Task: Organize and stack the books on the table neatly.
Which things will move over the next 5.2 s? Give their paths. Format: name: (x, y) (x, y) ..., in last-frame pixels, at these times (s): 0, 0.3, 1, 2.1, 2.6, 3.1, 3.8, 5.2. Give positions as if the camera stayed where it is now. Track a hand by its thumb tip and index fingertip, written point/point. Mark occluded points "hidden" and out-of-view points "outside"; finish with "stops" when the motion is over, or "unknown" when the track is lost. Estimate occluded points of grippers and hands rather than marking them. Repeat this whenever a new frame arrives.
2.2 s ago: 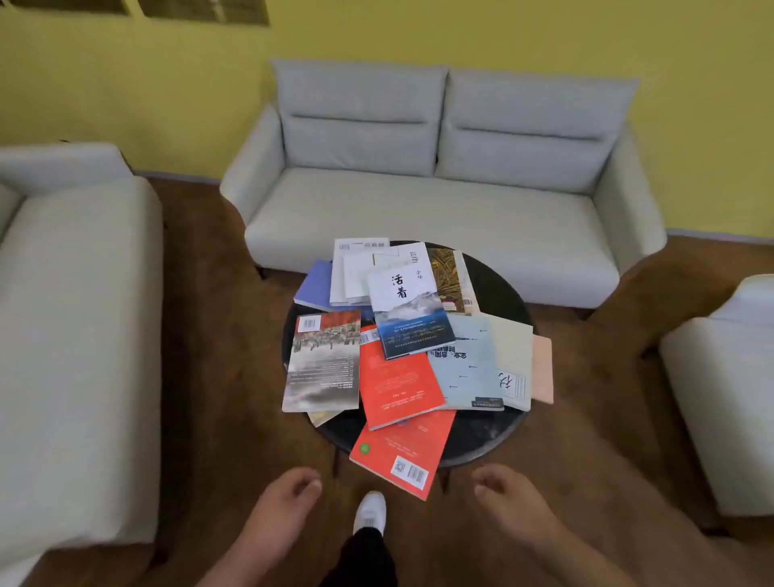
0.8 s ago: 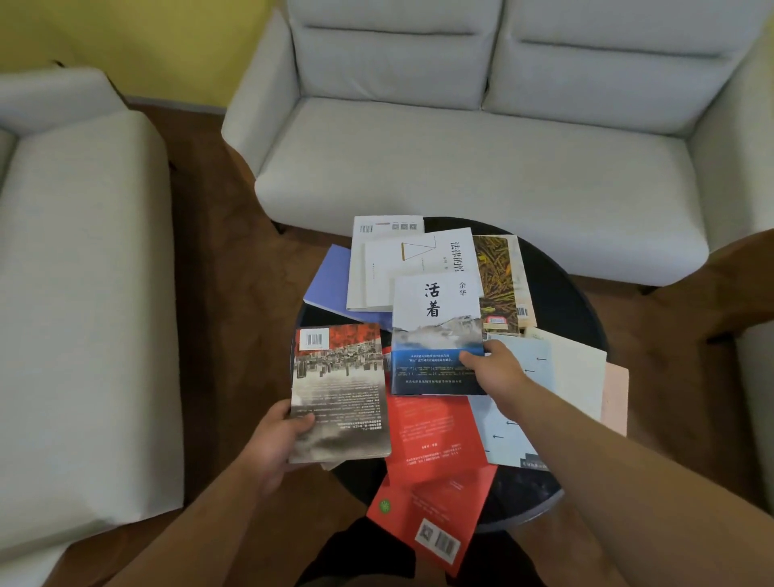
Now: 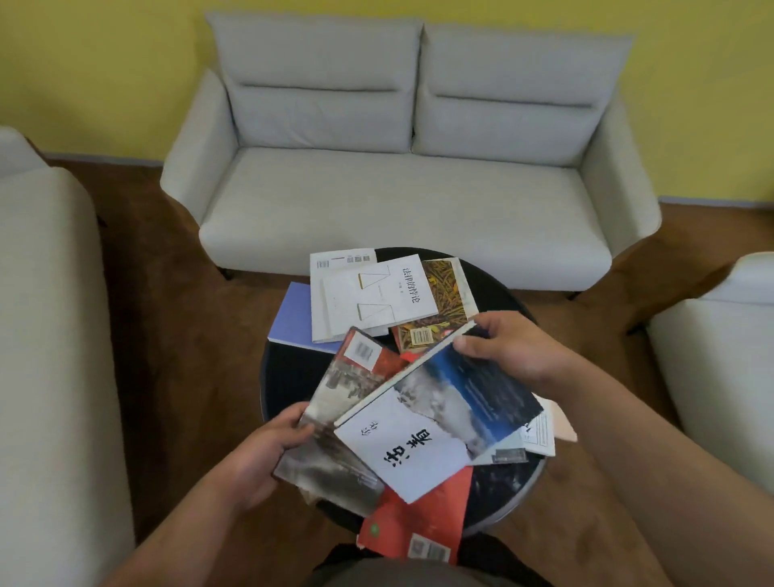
white and blue To Live book: (438, 411) (414, 444) (425, 424) (460, 454) (470, 439) (464, 455) (438, 456) (465, 444)
grey and red photo-cover book: (335, 418) (363, 398) (361, 359) hidden hidden hidden hidden hidden
red book: (409, 442) (409, 442) hidden (373, 407) (386, 423) (328, 445) (335, 458) (301, 466)
tan and black book: (312, 426) (312, 426) (312, 426) (312, 426) (312, 426) (381, 396) (344, 380) (353, 429)
left hand: (315, 431)/(328, 412) (353, 445)/(365, 419) (381, 434)/(380, 404) (398, 416)/(411, 432) (379, 428)/(383, 419) (317, 420)/(305, 405) (313, 444)/(301, 438) (355, 475)/(318, 408)
right hand: (452, 343)/(441, 345) (417, 343)/(409, 344) (478, 359)/(450, 379) (463, 431)/(468, 411) (479, 426)/(482, 420) (471, 446)/(475, 433) (453, 446)/(454, 436) (474, 435)/(478, 427)

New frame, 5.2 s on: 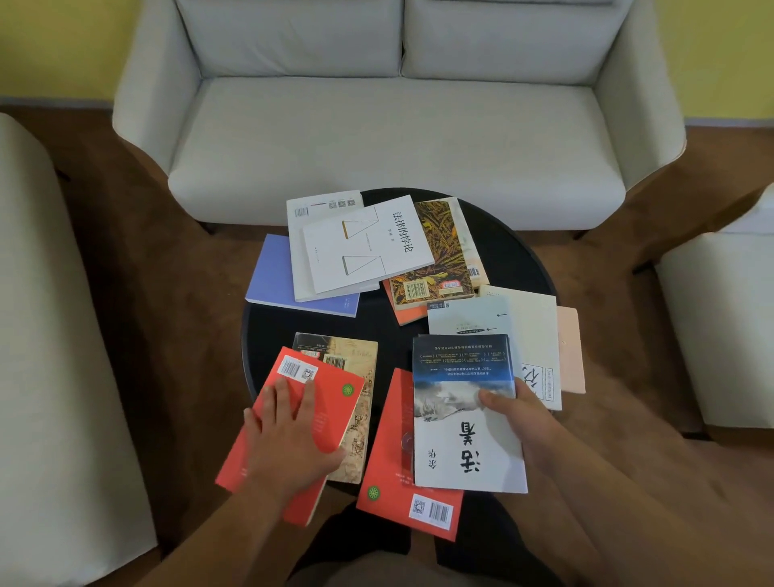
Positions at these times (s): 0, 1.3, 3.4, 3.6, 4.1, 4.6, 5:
white and blue To Live book: (467, 411) (335, 410) (318, 387) (314, 394) (327, 413) (325, 410) (333, 416)
red book: (291, 433) (271, 458) (318, 353) hidden hidden hidden hidden
tan and black book: (345, 393) hidden (316, 337) (314, 305) hidden hidden hidden
pale blue book: (473, 321) (473, 321) (473, 321) (473, 321) (473, 321) (473, 321) (495, 376)
left hand: (349, 441)/(305, 373) (309, 380)/(314, 367) (305, 409)/(291, 351) (289, 402)/(284, 356) (322, 391)/(310, 395) (282, 420)/(273, 416) (329, 477)/(279, 455)
right hand: (476, 394)/(480, 384) (358, 393)/(359, 392) (355, 407)/(352, 344) (344, 395)/(346, 362) (354, 413)/(349, 405) (510, 381)/(507, 375) (504, 395)/(518, 377)

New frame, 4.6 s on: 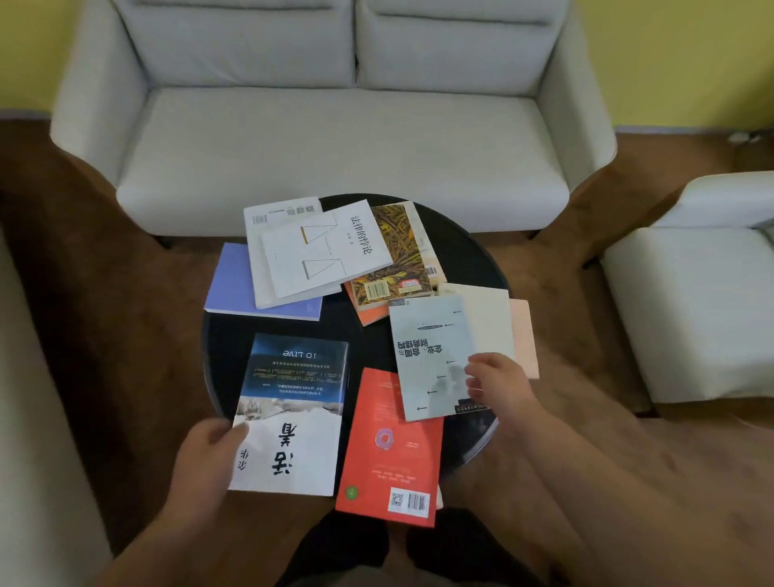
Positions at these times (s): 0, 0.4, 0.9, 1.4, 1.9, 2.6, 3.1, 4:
red book with round emblem: (392, 445) (392, 445) (392, 445) (392, 445) (412, 449) (397, 435) (292, 410) (282, 416)
pale blue book: (435, 356) (438, 357) (438, 357) (445, 372) (450, 392) (465, 374) (388, 381) (355, 417)
left hand: (246, 426)/(237, 424) (296, 479)/(244, 462) (268, 471)/(252, 432) (390, 493)/(359, 472) (399, 483)/(383, 478) (374, 447)/(372, 428) (257, 415)/(265, 400) (256, 437)/(256, 408)
right hand: (468, 371)/(466, 365) (464, 385)/(477, 368) (466, 383)/(476, 363) (476, 393)/(475, 356) (480, 422)/(476, 402) (489, 391)/(475, 368) (412, 379)/(408, 368) (379, 419)/(380, 406)

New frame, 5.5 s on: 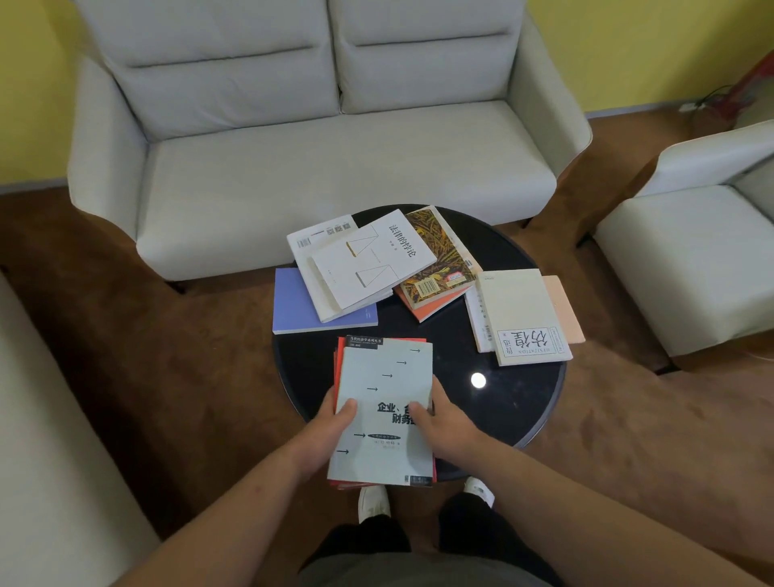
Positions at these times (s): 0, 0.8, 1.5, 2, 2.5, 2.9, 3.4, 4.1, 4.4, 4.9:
red book with round emblem: (340, 375) (386, 374) (483, 341) hidden hidden hidden hidden hidden hidden hidden
pale blue book: (383, 409) (474, 365) (536, 343) (560, 325) stops
cream Hesitation book: (522, 316) (522, 316) (522, 316) (518, 318) (564, 309) (585, 304) (564, 300) (555, 333) (555, 334) (552, 340)
peach book with white band: (562, 310) (562, 310) (562, 310) (562, 310) (562, 310) (499, 320) (449, 389) (439, 407) (449, 405) (437, 385)
left hand: (360, 397)/(356, 382) (419, 394)/(414, 379) (429, 379)/(394, 354) (495, 352)/(467, 320) (508, 338)/(471, 314) (530, 308)/(534, 301) (434, 383)/(432, 378) (426, 390)/(415, 393) (433, 391)/(422, 393) (416, 404)/(410, 409)
right hand: (408, 404)/(413, 379) (461, 370)/(465, 351) (483, 366)/(472, 354) (538, 331)/(564, 331) (587, 324)/(579, 333) (625, 316)/(604, 322) (601, 305)/(584, 304) (589, 337)/(576, 335) (587, 337)/(573, 337) (589, 350)/(570, 342)

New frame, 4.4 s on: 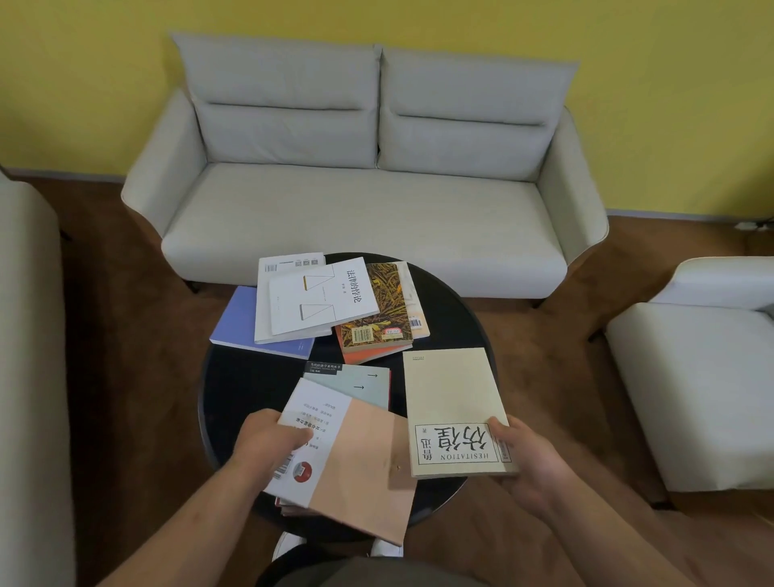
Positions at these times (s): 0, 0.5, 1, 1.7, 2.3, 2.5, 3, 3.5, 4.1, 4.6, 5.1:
cream Hesitation book: (457, 411) (448, 416) (400, 420) (364, 435) (352, 431) (348, 433) stops
peach book with white band: (343, 459) (336, 433) (323, 440) (307, 427) (308, 405) (308, 400) hidden hidden hidden hidden hidden
white book with barcode and QR codes: (276, 276) (276, 276) (276, 276) (276, 276) (276, 276) (276, 276) (276, 276) (276, 276) (277, 280) (275, 282) (258, 301)
left hand: (310, 434)/(300, 433) (283, 441)/(282, 446) (302, 482)/(294, 457) (308, 447)/(306, 431) (309, 436)/(314, 414) (308, 438)/(307, 407) (320, 413)/(305, 373) (320, 409)/(313, 375) (275, 312)/(273, 314) (269, 300)/(280, 300) (248, 300)/(256, 300)
right hand: (485, 423)/(475, 420) (476, 437)/(464, 423) (431, 443)/(424, 419) (389, 446)/(386, 443) (379, 450)/(386, 435) (374, 455)/(386, 432) (349, 433)/(355, 384) (362, 383)/(362, 381) (347, 307)/(372, 299) (347, 308)/(358, 304) (355, 302)/(360, 293)

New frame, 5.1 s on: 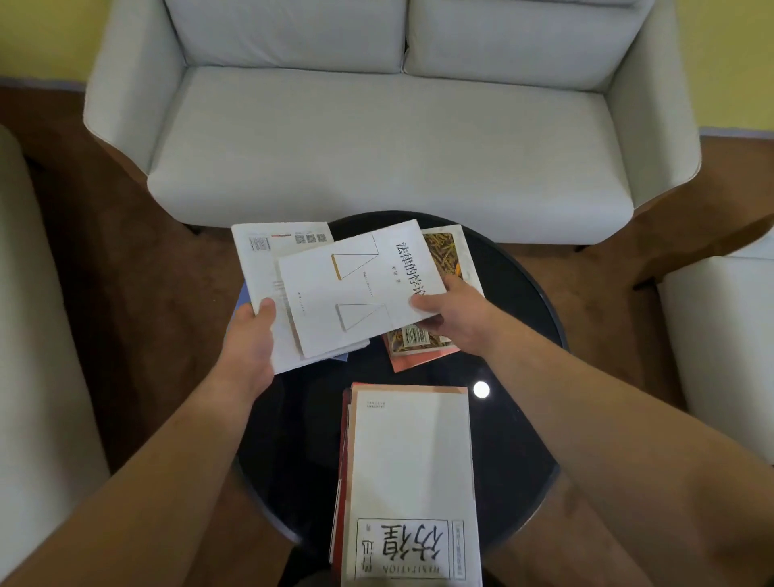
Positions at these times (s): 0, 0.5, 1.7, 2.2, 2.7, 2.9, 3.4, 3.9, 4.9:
white book with scales drawing: (362, 288) (443, 348) (444, 492) (417, 488) (399, 481) (400, 479) (405, 495) (408, 483) (408, 483)
white book with barcode and QR codes: (281, 294) (317, 365) (366, 495) (353, 448) hidden hidden hidden hidden hidden
periwinkle blue book: (244, 298) (244, 298) (244, 298) (244, 298) (244, 298) (244, 298) (244, 298) (244, 298) (286, 320)
pale cream book with barcode: (466, 258) (466, 258) (466, 258) (466, 258) (466, 258) (466, 258) (466, 258) (466, 258) (474, 276)
left hand: (269, 299)/(278, 296) (282, 388)/(304, 373) (375, 518)/(366, 503) (364, 485)/(386, 490) (360, 474)/(371, 447) (374, 474)/(370, 436) (388, 449)/(366, 393) (370, 430)/(359, 395) (261, 319)/(259, 311)
right hand: (410, 302)/(413, 283) (537, 325)/(510, 323) (487, 467)/(474, 445) (450, 451)/(447, 423) (464, 447)/(442, 435) (468, 448)/(430, 451) (439, 472)/(465, 405) (453, 383)/(453, 381) (446, 304)/(454, 307)

